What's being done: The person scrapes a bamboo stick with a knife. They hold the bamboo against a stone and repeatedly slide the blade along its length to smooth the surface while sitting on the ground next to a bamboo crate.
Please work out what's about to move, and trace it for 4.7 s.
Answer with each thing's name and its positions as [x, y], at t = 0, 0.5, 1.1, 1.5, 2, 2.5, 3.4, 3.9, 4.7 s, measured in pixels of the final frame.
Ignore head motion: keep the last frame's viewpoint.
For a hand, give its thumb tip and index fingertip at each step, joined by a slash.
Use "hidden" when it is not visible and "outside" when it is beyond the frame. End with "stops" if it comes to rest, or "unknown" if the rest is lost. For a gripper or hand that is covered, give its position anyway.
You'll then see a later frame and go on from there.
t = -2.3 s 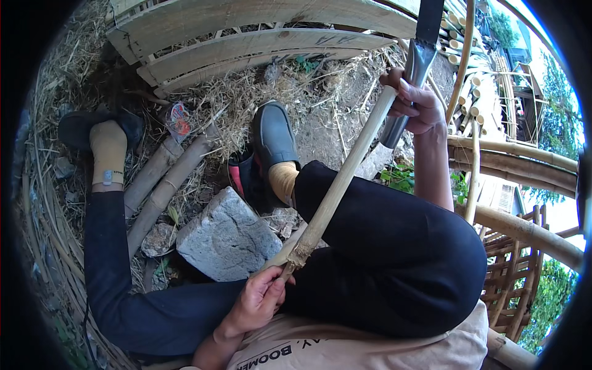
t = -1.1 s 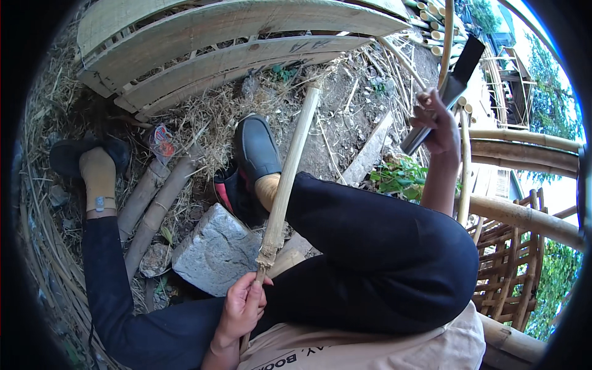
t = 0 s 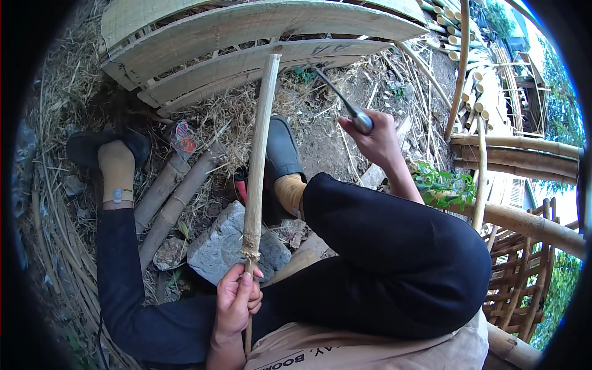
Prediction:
carved bamboo stick: [255, 185] [282, 182] [288, 195] [306, 200] [295, 193] [299, 196] [313, 207] [279, 190] [236, 187]
knife with metal handle: [347, 105] [340, 89] [347, 93] [389, 88] [394, 97] [351, 101] [397, 87] [382, 99] [266, 141]
left hand: [247, 272]/[260, 276] [266, 282]/[273, 291] [271, 285]/[276, 293] [280, 293]/[284, 300] [273, 282]/[278, 290] [276, 288]/[278, 297] [281, 296]/[283, 305] [263, 279]/[269, 290] [233, 263]/[244, 276]
right hand: [340, 121]/[352, 127] [345, 102]/[353, 104] [370, 104]/[371, 102] [387, 90]/[391, 100] [391, 108]/[394, 105] [369, 118]/[365, 109] [388, 94]/[391, 110] [378, 106]/[387, 119] [290, 151]/[301, 144]

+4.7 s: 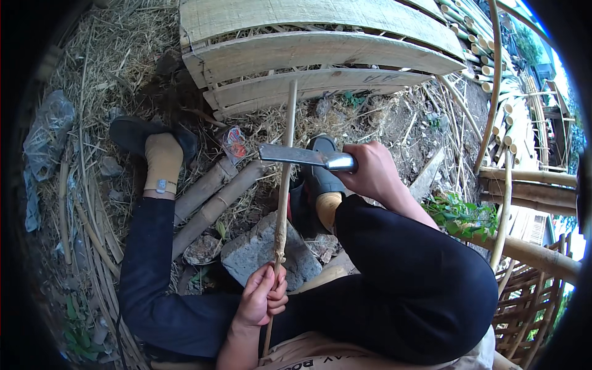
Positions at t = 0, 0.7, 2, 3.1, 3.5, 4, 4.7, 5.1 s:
carved bamboo stick: [283, 197] [313, 206] [330, 203] [327, 202] [328, 211] [313, 208] [326, 213] [328, 217]
knife with metal handle: [314, 158] [354, 110] [388, 110] [378, 115] [382, 116] [466, 115] [371, 117] [375, 118]
left hand: [270, 267]/[279, 281] [296, 293]/[295, 301] [299, 296]/[297, 304] [298, 295]/[295, 306] [300, 299]/[296, 308] [295, 298]/[293, 304] [297, 293]/[296, 304] [299, 299]/[294, 308]
right hand: [336, 170]/[346, 165] [380, 126]/[374, 119] [408, 111]/[408, 112] [397, 129]/[395, 123] [398, 117]/[405, 125] [463, 106]/[464, 114] [394, 135]/[388, 124] [394, 132]/[391, 125]

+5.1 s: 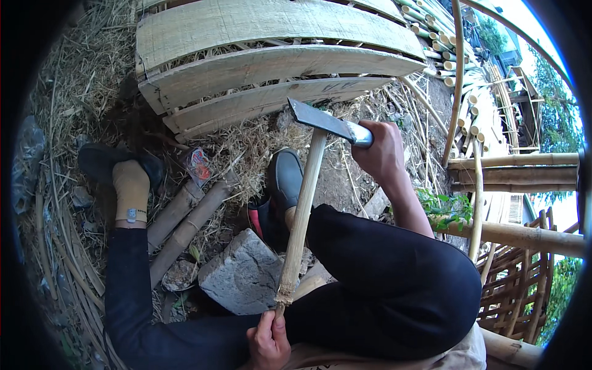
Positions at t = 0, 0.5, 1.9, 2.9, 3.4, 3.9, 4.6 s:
carved bamboo stick: [299, 231] [304, 229] [304, 227] [268, 220] [266, 218] [246, 208] [244, 213]
knife with metal handle: [338, 128] [422, 119] [370, 87] [408, 115] [370, 128] [262, 191] [269, 199]
left hand: [281, 315]/[278, 324] [282, 313]/[281, 322] [281, 311]/[284, 322] [264, 303]/[270, 314] [260, 297]/[267, 307] [242, 280]/[254, 292] [241, 276]/[254, 289]
right hand: [357, 140]/[354, 133] [400, 127]/[408, 151] [338, 122]/[343, 120] [380, 128]/[377, 120] [359, 158]/[360, 154] [301, 192]/[305, 178] [303, 197]/[299, 185]

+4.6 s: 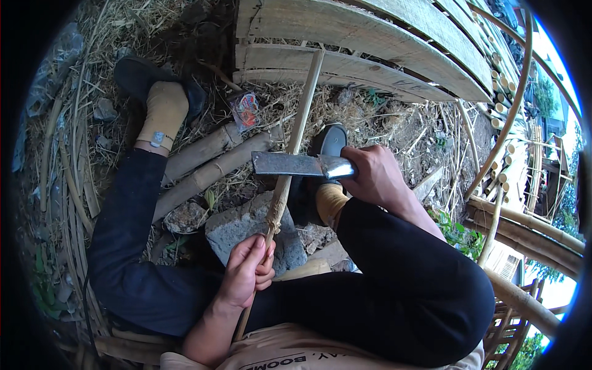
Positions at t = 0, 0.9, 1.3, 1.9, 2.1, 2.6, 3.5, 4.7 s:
carved bamboo stick: [287, 172] [277, 162] [280, 160] [291, 158] [290, 156] [286, 152] [293, 159] [298, 162]
knife with metal handle: [313, 166] [298, 162] [302, 152] [341, 103] [335, 114] [308, 152] [314, 165] [323, 143]
left hand: [260, 236]/[269, 255] [258, 234]/[264, 250] [266, 228]/[272, 243] [275, 241]/[277, 248] [266, 231]/[274, 245] [266, 236]/[269, 239] [269, 231]/[276, 245] [275, 235]/[281, 251]
right hand: [348, 177]/[348, 163] [337, 168]/[339, 159] [337, 158]/[337, 150] [366, 120]/[365, 115] [361, 133]/[363, 131] [343, 155]/[341, 146] [345, 167]/[345, 159] [358, 148]/[356, 140]

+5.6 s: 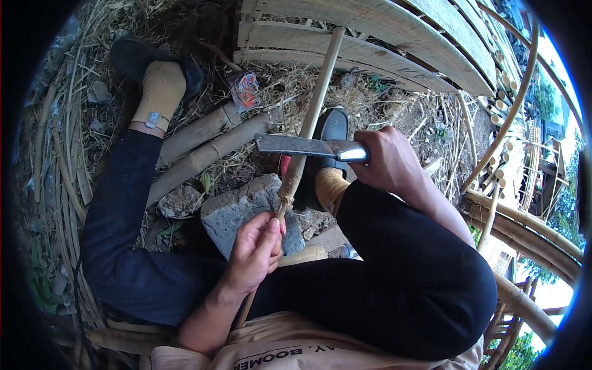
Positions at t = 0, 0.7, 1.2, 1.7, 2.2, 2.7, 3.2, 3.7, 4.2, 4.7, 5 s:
carved bamboo stick: [303, 142] [309, 147] [300, 147] [301, 148] [300, 150] [302, 155] [294, 147] [298, 153] [301, 144] [312, 153] [307, 153]
knife with metal handle: [320, 148] [381, 85] [316, 155] [328, 139] [349, 106] [335, 114] [323, 124] [348, 94] [328, 123] [352, 97] [337, 111]
left hand: [279, 219]/[285, 233] [295, 237]/[285, 238] [275, 224]/[275, 237] [276, 230]/[276, 240] [277, 231]/[279, 243] [279, 234]/[280, 241] [271, 231]/[276, 246] [277, 239]/[281, 254] [274, 236]/[278, 249] [279, 241]/[281, 251] [280, 239]/[281, 250]
right hand: [358, 159]/[364, 153] [400, 113]/[400, 109] [355, 157]/[354, 148] [357, 135]/[355, 125] [373, 127]/[372, 122] [367, 131]/[365, 126] [354, 139]/[364, 135] [375, 115]/[373, 109] [368, 136]/[371, 133] [381, 116]/[382, 112] [372, 130]/[373, 125]

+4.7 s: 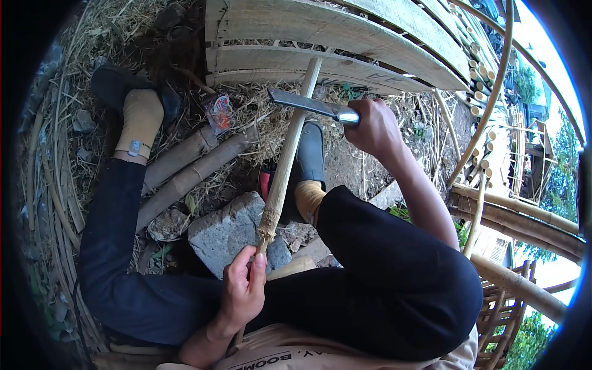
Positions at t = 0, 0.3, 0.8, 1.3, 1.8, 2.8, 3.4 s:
carved bamboo stick: [285, 168] [280, 168] [283, 172] [288, 174] [291, 174] [302, 180] [290, 175]
knife with metal handle: [321, 108] [307, 125] [323, 109] [334, 101] [336, 108] [347, 102] [332, 119]
left hand: [262, 255]/[265, 265] [262, 253]/[265, 264] [265, 256]/[266, 263] [268, 258]/[267, 260] [268, 259]/[266, 266] [275, 264]/[270, 272] [265, 260]/[265, 266]
right hand: [351, 124]/[352, 120] [343, 139]/[343, 134] [352, 130]/[352, 125] [358, 122]/[358, 118] [360, 125]/[358, 119] [364, 128]/[367, 125] [356, 130]/[354, 122]

